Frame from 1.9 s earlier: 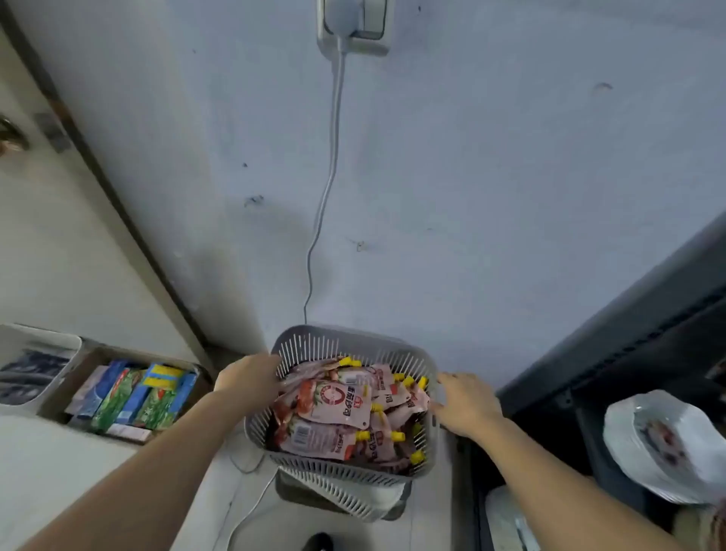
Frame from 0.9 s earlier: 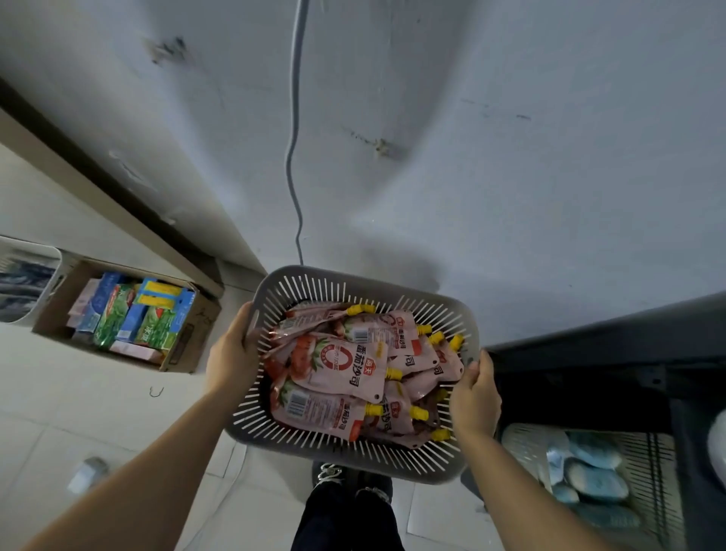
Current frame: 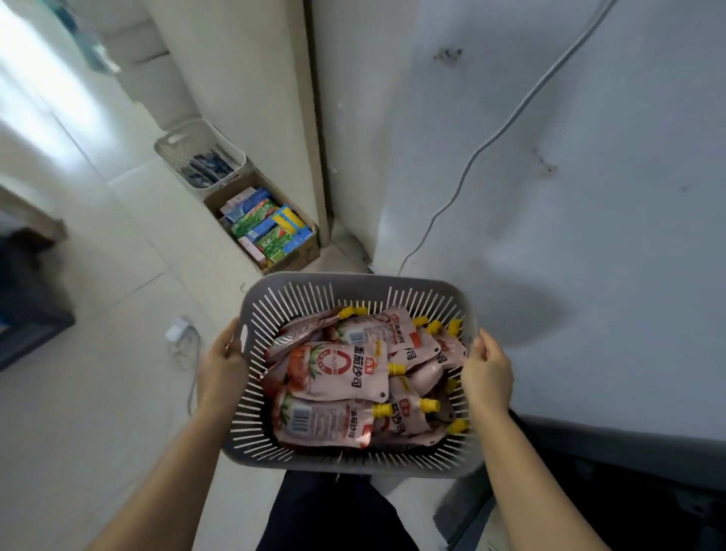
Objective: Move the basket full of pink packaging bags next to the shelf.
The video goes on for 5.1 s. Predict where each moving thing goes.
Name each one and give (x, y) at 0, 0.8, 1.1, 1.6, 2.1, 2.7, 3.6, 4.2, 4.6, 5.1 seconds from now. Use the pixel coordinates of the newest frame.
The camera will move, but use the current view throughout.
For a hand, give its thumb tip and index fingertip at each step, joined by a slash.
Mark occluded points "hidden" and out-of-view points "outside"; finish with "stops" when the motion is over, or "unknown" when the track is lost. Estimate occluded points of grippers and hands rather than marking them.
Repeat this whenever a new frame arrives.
gray slotted plastic basket: (355, 375) (121, 455) (4, 486) outside outside outside outside outside outside outside
left hand: (234, 346)/(237, 319) outside outside outside outside outside unknown
right hand: (479, 338)/(479, 329) (157, 327)/(159, 317) (4, 345)/(21, 327) outside outside outside outside unknown

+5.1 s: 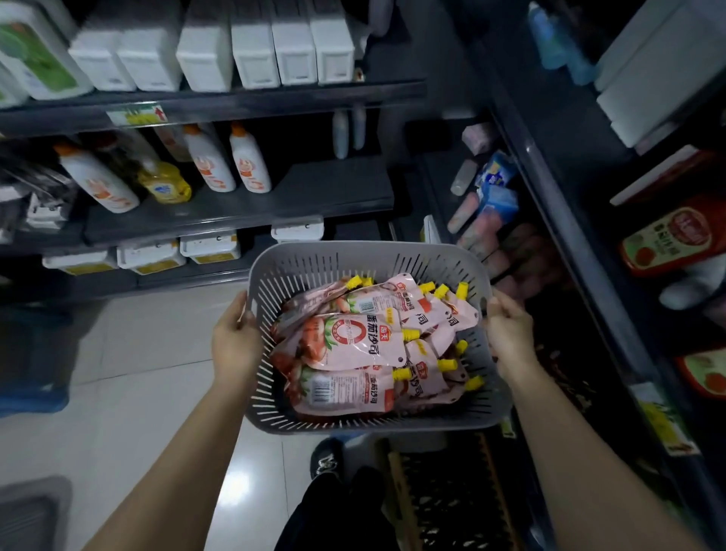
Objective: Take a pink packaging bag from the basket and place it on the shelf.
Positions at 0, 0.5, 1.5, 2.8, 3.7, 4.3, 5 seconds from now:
gray slotted plastic basket: (377, 337) (367, 348) stops
pink ketchup pouch with yellow cap: (354, 341) (354, 341) (310, 315) hidden hidden hidden hidden
pink ketchup pouch with yellow cap: (343, 389) (343, 389) (326, 386) hidden hidden hidden hidden
left hand: (244, 309)/(255, 289) (331, 327)/(341, 292) (313, 310)/(309, 288) unknown
right hand: (493, 299)/(484, 286) (426, 342)/(431, 333) (364, 392)/(344, 366) unknown

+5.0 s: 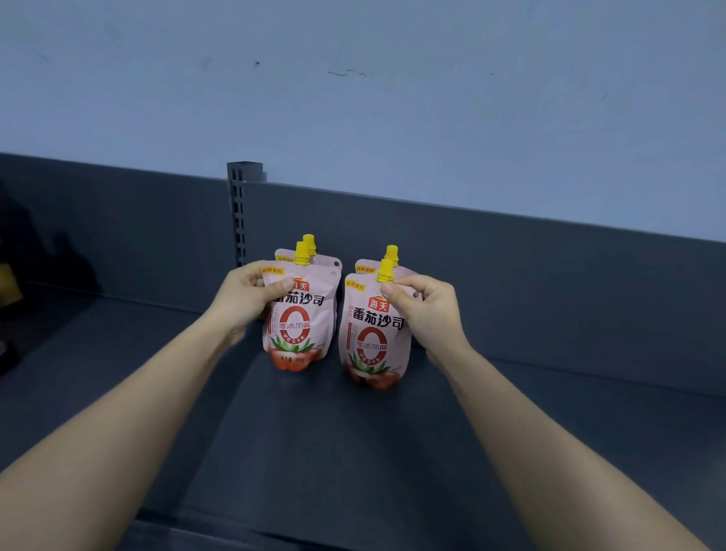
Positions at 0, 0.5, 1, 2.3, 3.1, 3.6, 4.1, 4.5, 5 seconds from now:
left hand: (292, 284)/(293, 272) (288, 305)/(292, 288) (287, 305)/(281, 278) outside unknown
right hand: (384, 287)/(381, 288) (393, 308)/(389, 288) (390, 310)/(402, 268) outside outside outside outside outside outside

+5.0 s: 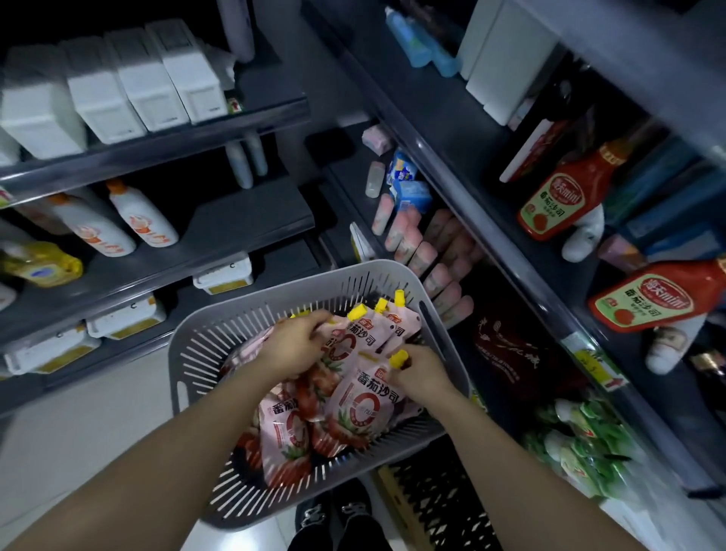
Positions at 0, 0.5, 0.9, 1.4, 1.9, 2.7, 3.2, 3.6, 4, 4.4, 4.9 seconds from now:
pink ketchup pouch with yellow cap: (335, 352) (318, 339) (383, 392) outside hidden hidden hidden hidden hidden hidden hidden
pink ketchup pouch with yellow cap: (365, 401) (368, 397) (495, 420) outside hidden hidden hidden hidden hidden hidden hidden
left hand: (323, 330)/(334, 319) (313, 314)/(319, 318) (372, 343)/(382, 341) outside unknown
right hand: (389, 378)/(390, 375) (387, 380)/(388, 381) (530, 389)/(541, 410) outside unknown

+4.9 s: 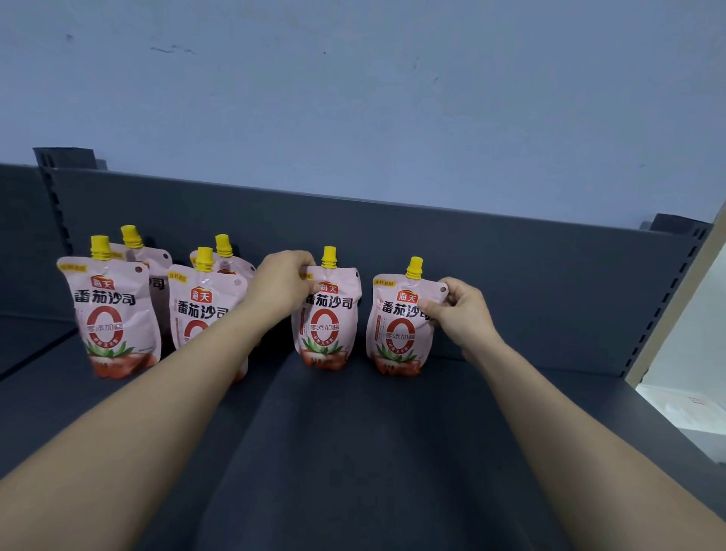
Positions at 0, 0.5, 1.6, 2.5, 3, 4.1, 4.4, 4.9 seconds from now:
pink ketchup pouch with yellow cap: (326, 317) (328, 299) stops
pink ketchup pouch with yellow cap: (403, 325) (404, 308) stops
left hand: (319, 283)/(315, 279) (308, 280)/(313, 252) unknown
right hand: (419, 304)/(426, 302) (416, 291)/(438, 263) outside unknown

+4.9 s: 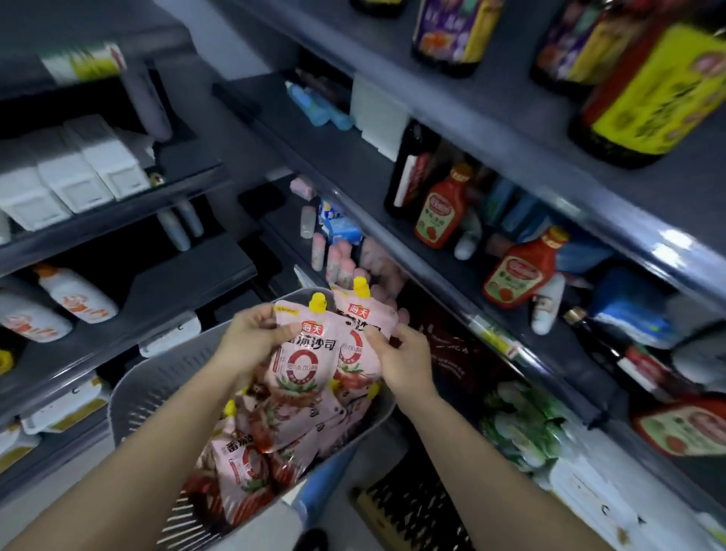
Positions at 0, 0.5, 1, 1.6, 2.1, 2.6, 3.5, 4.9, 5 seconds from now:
pink ketchup pouch with yellow cap: (302, 354) (578, 468) outside hidden outside outside outside outside outside
pink ketchup pouch with yellow cap: (361, 335) (683, 472) outside hidden hidden outside outside hidden hidden
left hand: (301, 331)/(302, 318) (543, 388)/(561, 377) outside unknown
right hand: (365, 330)/(363, 338) (692, 429)/(700, 453) outside unknown

